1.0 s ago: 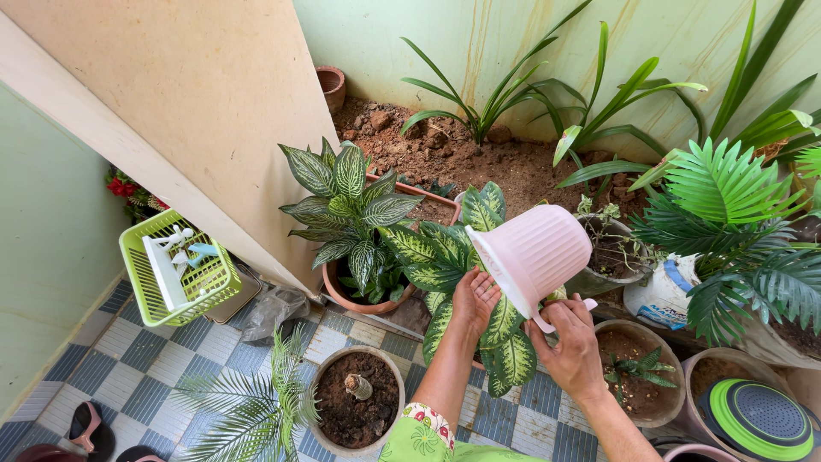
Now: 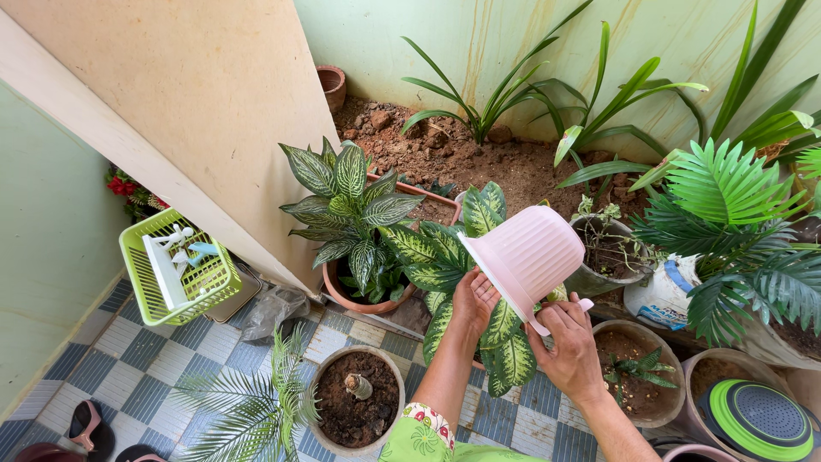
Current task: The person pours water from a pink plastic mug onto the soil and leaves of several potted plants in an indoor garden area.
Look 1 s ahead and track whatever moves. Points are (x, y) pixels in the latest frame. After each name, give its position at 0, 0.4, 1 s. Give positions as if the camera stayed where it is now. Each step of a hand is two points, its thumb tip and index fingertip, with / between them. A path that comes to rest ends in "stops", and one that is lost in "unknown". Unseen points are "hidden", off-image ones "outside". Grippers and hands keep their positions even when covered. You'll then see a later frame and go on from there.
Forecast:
pink plastic mug: (526, 257) (526, 258) (547, 257)
right hand: (528, 326)/(538, 323) (529, 326)/(539, 324) (553, 308)/(564, 308)

